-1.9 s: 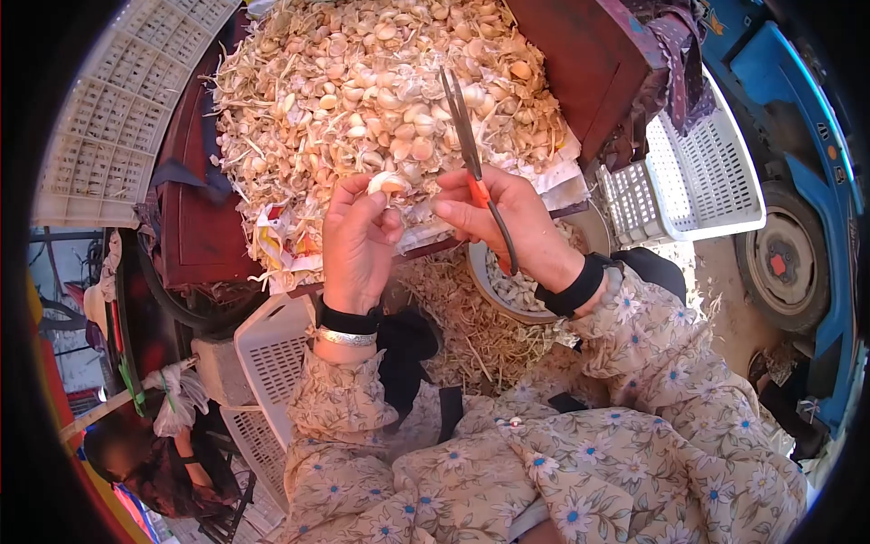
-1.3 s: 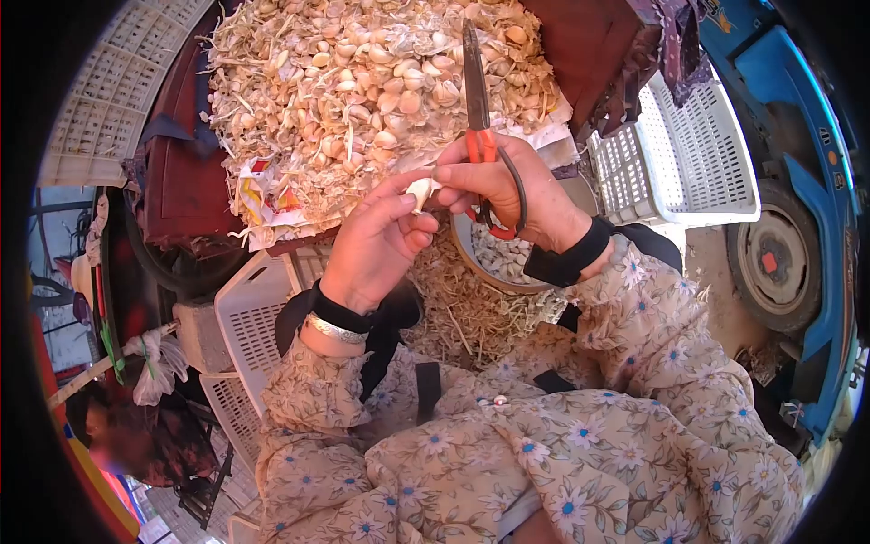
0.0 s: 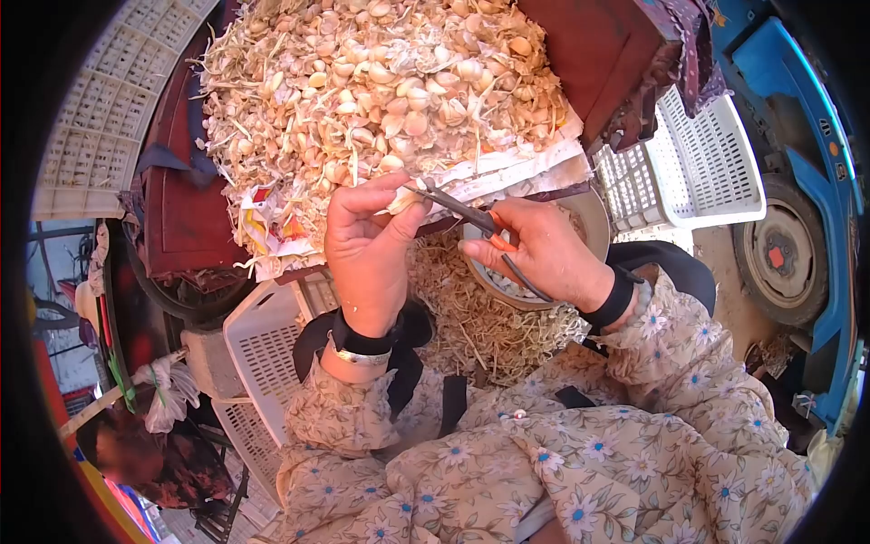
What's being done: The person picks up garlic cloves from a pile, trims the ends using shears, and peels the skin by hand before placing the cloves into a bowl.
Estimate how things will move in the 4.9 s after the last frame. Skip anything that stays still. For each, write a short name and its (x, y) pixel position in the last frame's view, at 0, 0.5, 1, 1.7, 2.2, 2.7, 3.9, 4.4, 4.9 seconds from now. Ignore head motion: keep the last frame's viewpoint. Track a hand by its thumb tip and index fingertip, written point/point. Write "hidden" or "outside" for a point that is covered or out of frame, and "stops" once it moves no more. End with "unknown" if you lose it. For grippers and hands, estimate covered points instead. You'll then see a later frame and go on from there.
orange-handled shears: (476, 218) (514, 166) (522, 146) (453, 192) (458, 209) (464, 208) (482, 176) (486, 169) (465, 201)
garlic clove: hidden hidden hidden (364, 185) (374, 200) (377, 205) hidden hidden hidden
garlic clove: hidden hidden hidden hidden hidden hidden hidden (363, 189) (354, 219)
left hand: (417, 210)/(387, 196) (351, 183)/(331, 183) (405, 140)/(399, 121) (386, 175)/(378, 161) (399, 188)/(391, 182) (404, 195)/(390, 189) (266, 360)/(262, 355) (365, 197)/(366, 181) (342, 218)/(344, 204)
right hand: (468, 253)/(500, 239) (491, 180)/(511, 226) (503, 146)/(505, 196) (449, 226)/(481, 201) (445, 240)/(480, 230) (453, 237)/(491, 227) (461, 197)/(487, 228) (467, 188)/(498, 223) (449, 234)/(486, 242)

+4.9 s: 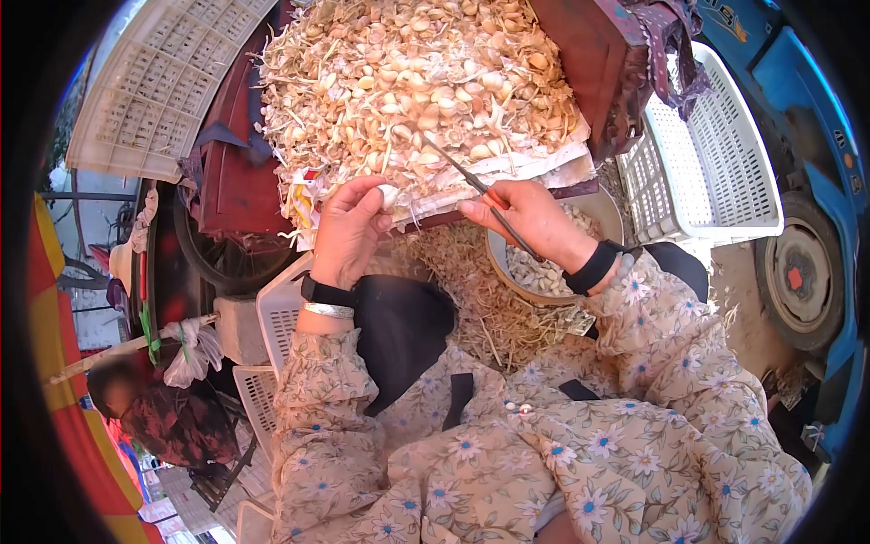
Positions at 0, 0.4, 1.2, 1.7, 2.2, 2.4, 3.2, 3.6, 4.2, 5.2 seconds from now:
orange-handled shears: (478, 186) (456, 219) (464, 226) (467, 206) (490, 168) (488, 158) (481, 172) (481, 170) (476, 184) (466, 227)
garlic clove: (387, 196) (387, 202) (399, 214) (399, 230) hidden hidden hidden hidden hidden hidden
garlic clove: hidden hidden hidden hidden hidden hidden hidden (365, 165) (374, 169) (397, 223)
left hand: (377, 194)/(381, 183) (373, 190)/(377, 181) (407, 215)/(378, 161) (402, 230)/(400, 213) (298, 344)/(296, 332) (327, 231)/(323, 215) (381, 169)/(374, 153) (379, 170)/(371, 157) (377, 178)/(373, 157) (407, 234)/(406, 205)
right hand: (463, 211)/(496, 224) (455, 249)/(483, 230) (460, 258)/(492, 235) (457, 232)/(494, 242) (476, 194)/(510, 214) (474, 182)/(501, 206) (466, 196)/(506, 213) (467, 196)/(506, 212) (466, 215)/(496, 202) (467, 258)/(490, 228)

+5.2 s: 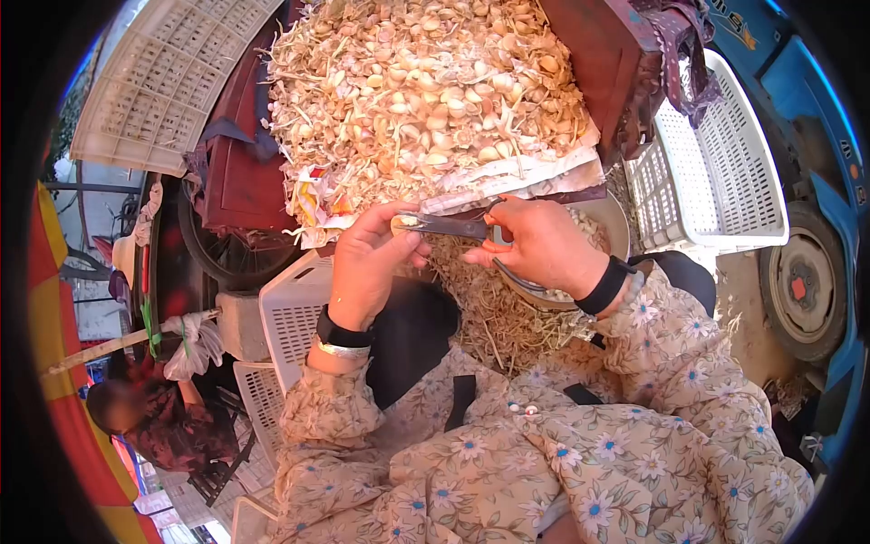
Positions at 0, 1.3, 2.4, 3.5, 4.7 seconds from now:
orange-handled shears: (473, 230) (482, 183) (472, 209) (503, 158) (492, 183)
left hand: (414, 235)/(413, 205) (338, 210)/(339, 199) (390, 193)/(391, 172) (379, 195)/(380, 183) (406, 177)/(407, 164)
right hand: (474, 261)/(498, 231) (467, 210)/(499, 221) (468, 240)/(495, 213) (489, 175)/(505, 213) (475, 198)/(500, 224)

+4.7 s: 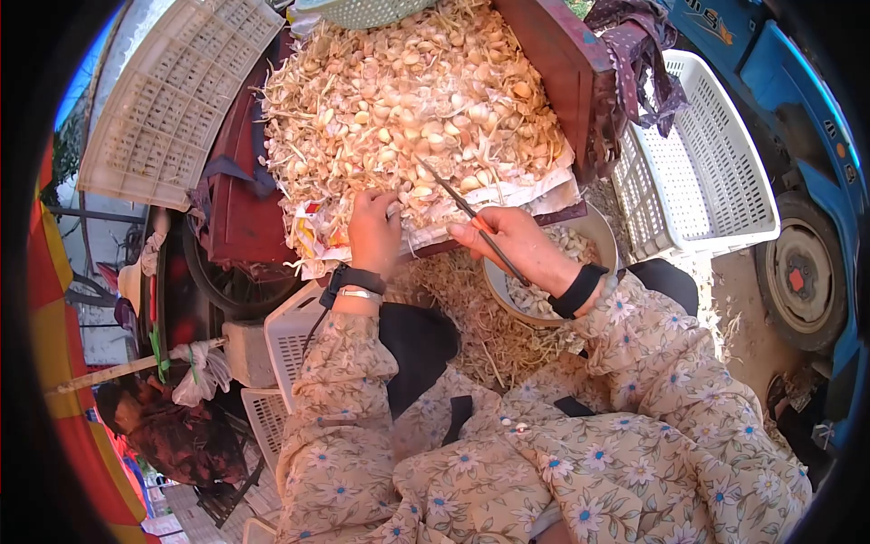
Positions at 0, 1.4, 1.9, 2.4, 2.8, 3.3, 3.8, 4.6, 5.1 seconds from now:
orange-handled shears: (469, 212) (423, 311) (434, 302) (438, 296) (441, 275) (441, 258) (441, 246) (417, 308) (428, 268)
garlic clove: (393, 208) (362, 309) (317, 356) hidden hidden hidden hidden hidden hidden
garlic clove with dry stalk: hidden hidden hidden hidden hidden (381, 197) (370, 225) (350, 327) hidden
left hand: (394, 210)/(394, 197) (361, 316)/(351, 301) (319, 359)/(309, 351) (323, 305)/(321, 293) (387, 198)/(374, 194) (387, 200)/(382, 191) (370, 225)/(369, 218) (351, 327)/(345, 317) (318, 289)/(311, 274)
right hand: (453, 228)/(480, 250) (423, 334)/(458, 318) (422, 323)/(469, 322) (427, 319)/(469, 313) (427, 291)/(465, 302) (426, 278)/(464, 294) (433, 270)/(463, 257) (404, 333)/(441, 326) (417, 288)/(455, 292)

